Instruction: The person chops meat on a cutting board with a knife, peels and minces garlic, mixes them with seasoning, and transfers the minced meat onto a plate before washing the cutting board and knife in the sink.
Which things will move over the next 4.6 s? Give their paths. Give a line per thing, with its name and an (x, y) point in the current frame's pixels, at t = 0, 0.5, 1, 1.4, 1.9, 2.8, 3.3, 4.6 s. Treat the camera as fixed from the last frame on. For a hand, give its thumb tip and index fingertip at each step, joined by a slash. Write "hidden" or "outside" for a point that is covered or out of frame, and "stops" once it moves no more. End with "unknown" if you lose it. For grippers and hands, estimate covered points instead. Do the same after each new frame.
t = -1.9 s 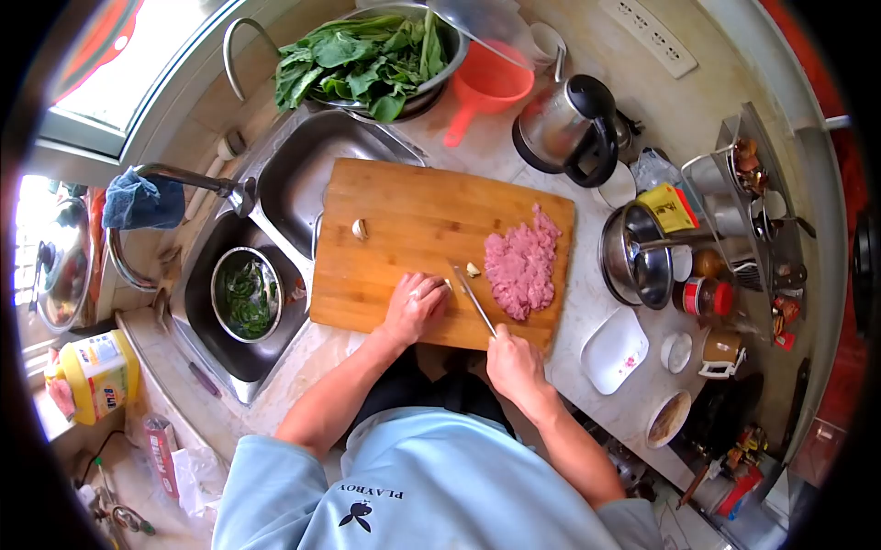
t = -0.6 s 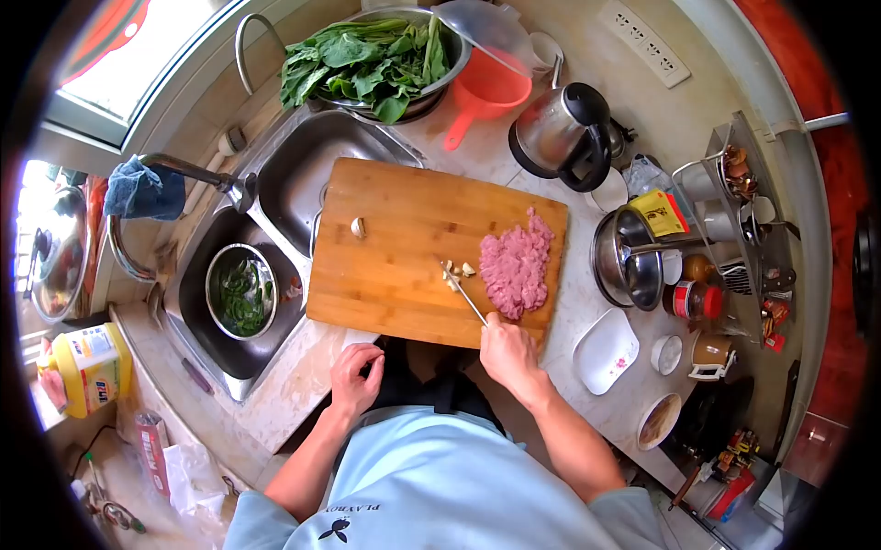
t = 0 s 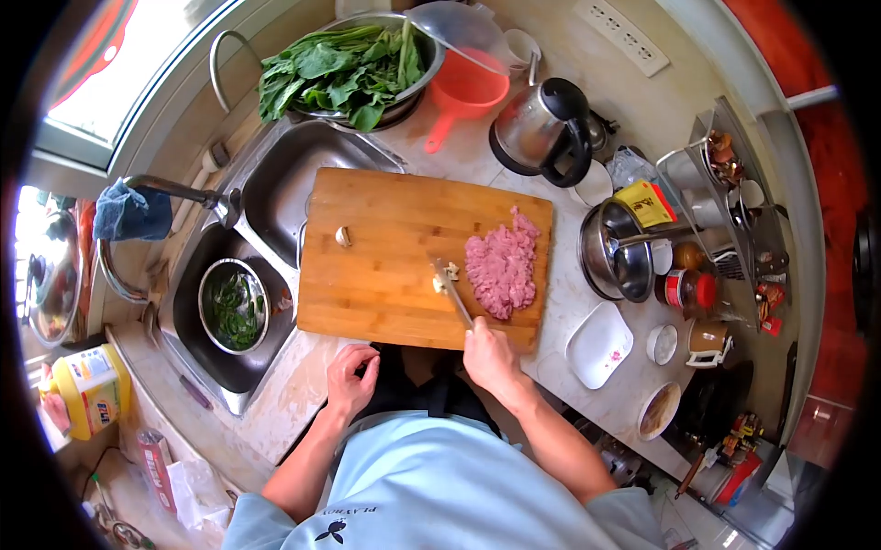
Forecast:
cleaver with dark handle: (454, 296) (508, 298) (541, 322) (516, 289) (477, 306) (386, 256) (379, 254) (379, 254)
pile of pink minced meat: (502, 267) (492, 261) (509, 266) (497, 262) (499, 255) (495, 261) (497, 276) (544, 308)
peeled garlic pieces: (445, 276) (454, 260) stops
left hand: (376, 359)/(375, 355) (407, 332)/(403, 329) (449, 285)/(444, 282) (396, 314)/(391, 314) (375, 321)/(371, 321) (353, 250)/(354, 246) (527, 257)/(539, 238) (527, 290)/(534, 267)
right hand: (468, 333)/(476, 332) (511, 320)/(512, 331) (546, 339)/(541, 354) (512, 322)/(519, 327) (482, 363)/(501, 334) (403, 315)/(401, 286) (532, 331)/(547, 322) (647, 325)/(639, 336)

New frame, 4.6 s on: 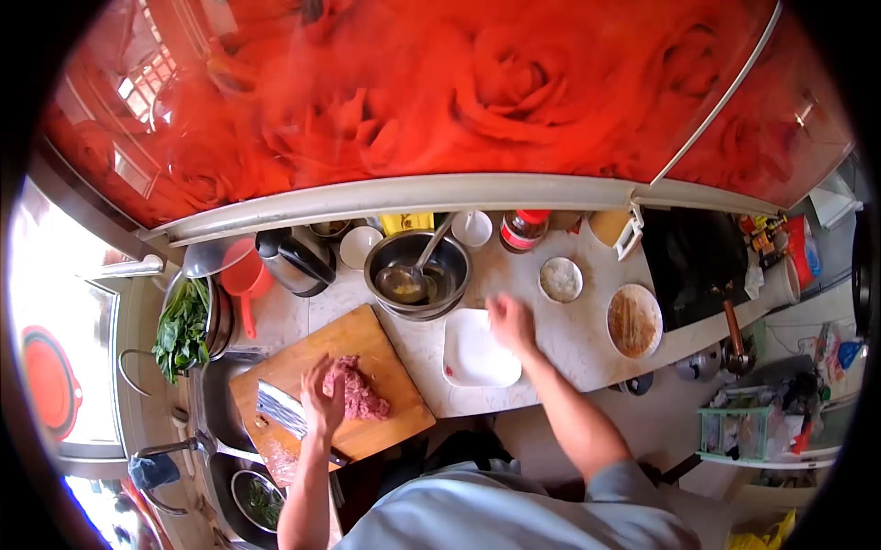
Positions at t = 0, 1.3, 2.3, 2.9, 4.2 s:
white seasoning cup: (471, 228) (444, 327) (318, 413) (331, 410) (284, 446)
small white spoon: (469, 224) (456, 303) (323, 416) (344, 426) (330, 393)
left hand: (339, 378)/(331, 360) (376, 361)/(404, 349) (277, 418)/(309, 381) (291, 411)/(321, 378) (257, 460)/(268, 434)
right hand: (486, 301)/(493, 314) (447, 356)/(464, 285) (343, 418)/(332, 409) (353, 422)/(356, 428) (353, 398)/(352, 396)

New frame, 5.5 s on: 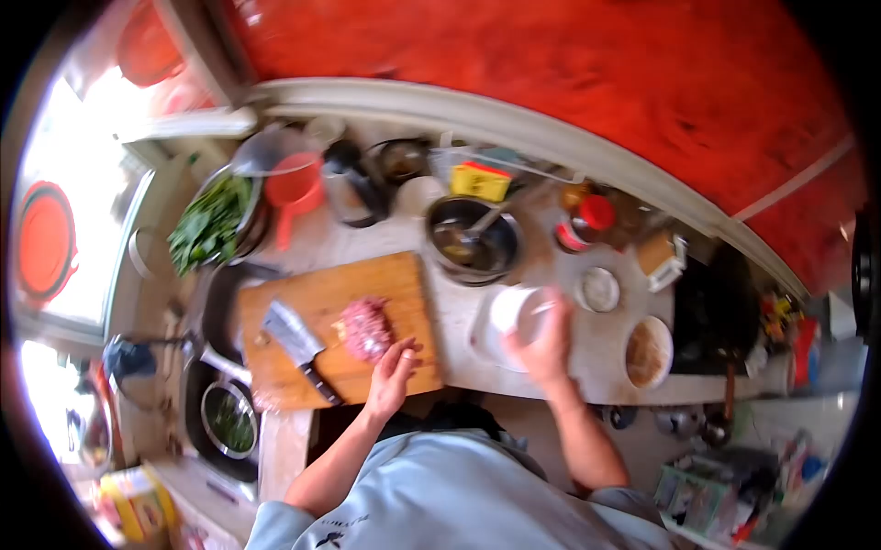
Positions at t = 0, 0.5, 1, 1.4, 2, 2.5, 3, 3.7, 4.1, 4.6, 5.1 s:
cleaver with dark handle: (296, 340) (296, 340) (296, 340) (297, 339) (371, 304) (435, 322) (410, 324) (345, 351) (405, 336) (392, 288) (405, 309)
pile of pink minced meat: (366, 329) (367, 330) (363, 313) (347, 324) (342, 328) (375, 310) (354, 315) (321, 316) (327, 337) (339, 334) (332, 351)
white seasoning cup: (523, 313) (539, 252) stops
small white spoon: (542, 308) (546, 275) (547, 251) stops
left hand: (408, 351)/(413, 338) (393, 352)/(370, 305) (376, 318)/(367, 294) (304, 297)/(307, 287) (318, 337)/(315, 328) (381, 308)/(375, 292) (338, 325)/(337, 302) (253, 345)/(247, 330) (323, 308)/(322, 289) (341, 332)/(335, 319) (344, 360)/(319, 331)
right hand: (506, 330)/(548, 286) (523, 264)/(552, 230) (444, 355)/(444, 337) (306, 398)/(314, 378) (381, 350)/(393, 351) (447, 360)/(452, 370) (417, 363)/(425, 370) (377, 386)/(364, 362) (427, 390)/(428, 358) (405, 337)/(408, 310) (414, 353)/(418, 330)

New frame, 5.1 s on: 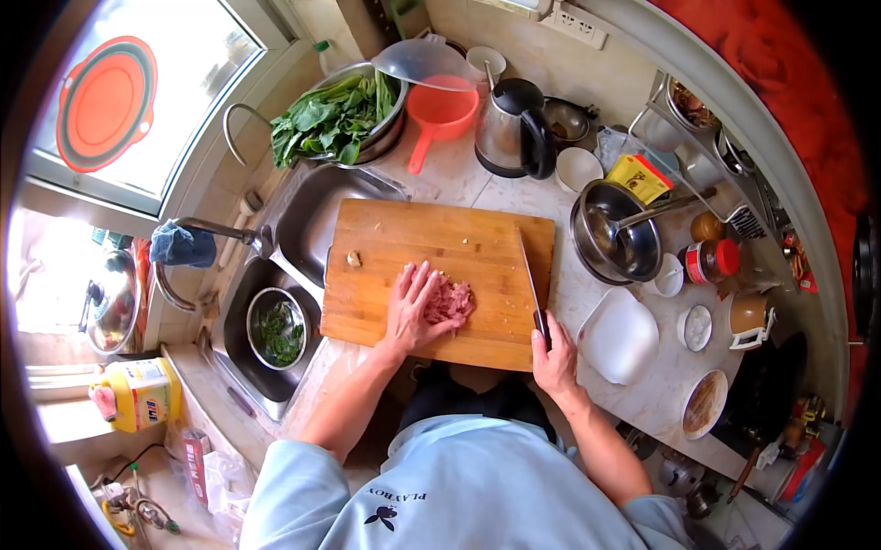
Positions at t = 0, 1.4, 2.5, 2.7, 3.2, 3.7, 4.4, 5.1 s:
cleaver with dark handle: (531, 280) (502, 287) (644, 374) (653, 378) (659, 390) (659, 389) (536, 311) (474, 289)
pile of pink minced meat: (446, 302) (475, 267) (627, 341) (626, 341) (625, 335) (620, 330) stops
left hand: (453, 315)/(438, 276) (485, 273)/(461, 244) (636, 335)/(645, 324) (634, 358)/(645, 346) (613, 362)/(631, 359) (612, 336)/(632, 323) (362, 266)/(358, 254) (375, 224)/(371, 225)
right hand: (536, 333)/(547, 310) (519, 327)/(523, 330) (632, 420)/(628, 416) (639, 424)/(639, 416) (650, 436)/(645, 431) (646, 440)/(643, 432) (560, 376)/(556, 357) (502, 347)/(508, 321)

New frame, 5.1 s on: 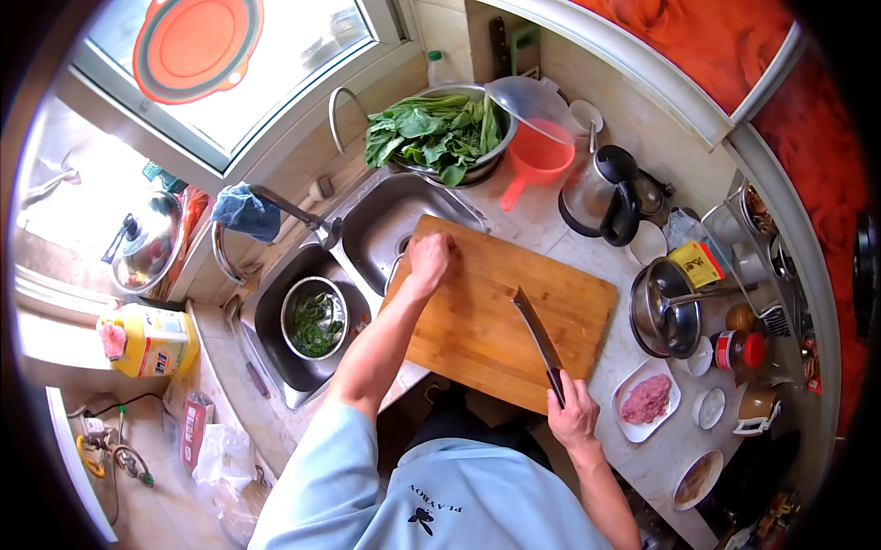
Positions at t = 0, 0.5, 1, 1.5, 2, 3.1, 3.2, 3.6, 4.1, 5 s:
cleaver with dark handle: (537, 334) (525, 323) stops
unpeeled garlic clove: (442, 282) (442, 282) (442, 282) (442, 282) (442, 282) (442, 282) (442, 282) (437, 274) (514, 224) (521, 232)
left hand: (453, 248)/(448, 247) (482, 281)/(484, 286) (566, 356)/(576, 365) (601, 344)/(616, 360) (609, 358)/(618, 373) (569, 366)/(571, 364) (519, 343)/(518, 345) (446, 277)/(440, 270) (523, 234)/(519, 229) (317, 354)/(318, 355)
right hand: (551, 394)/(563, 371) (533, 381)/(545, 360) (592, 374)/(596, 361) (654, 392)/(650, 386) (656, 409)/(662, 398) (656, 400)/(658, 398) (656, 401)/(659, 399) (654, 408)/(658, 406) (637, 401)/(636, 401) (511, 330)/(515, 322)

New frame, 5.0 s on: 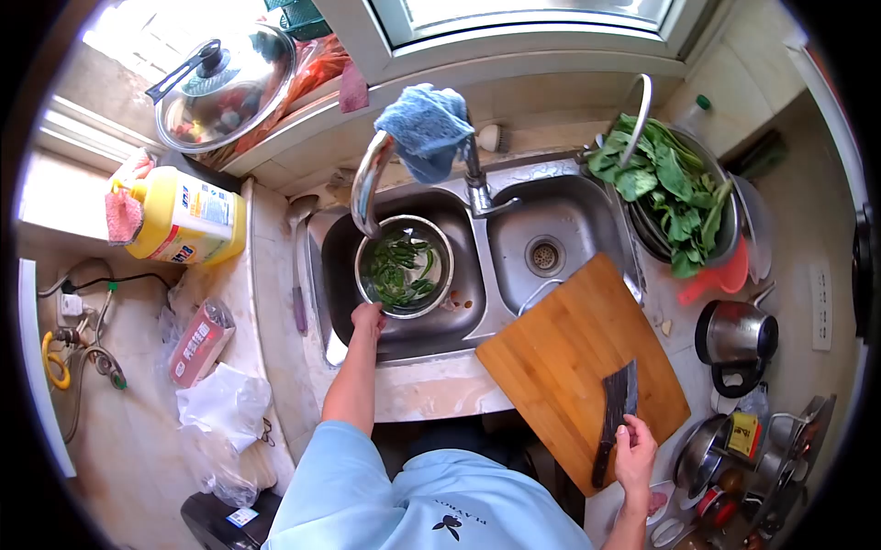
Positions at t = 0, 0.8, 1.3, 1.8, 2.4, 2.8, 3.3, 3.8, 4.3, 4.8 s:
small steel bowl of green peppers: (403, 267) (385, 284) (341, 367) (334, 386) (334, 395) stops
left hand: (379, 303)/(379, 304) (360, 332)/(359, 337) (337, 423)/(337, 421) (341, 440)/(341, 440) (525, 228)/(505, 197) (391, 219)/(409, 215) (406, 225)/(419, 220) (414, 217)/(404, 209) (394, 211)/(415, 211) (406, 219)/(420, 216)
right hand: (622, 429)/(626, 420) (607, 402)/(608, 390) (638, 414)/(640, 400) (651, 420)/(652, 410) (582, 404)/(585, 388) (437, 260)/(434, 258) (402, 234)/(408, 223) (401, 218)/(379, 233) (406, 217)/(394, 221) (416, 210)/(401, 217)

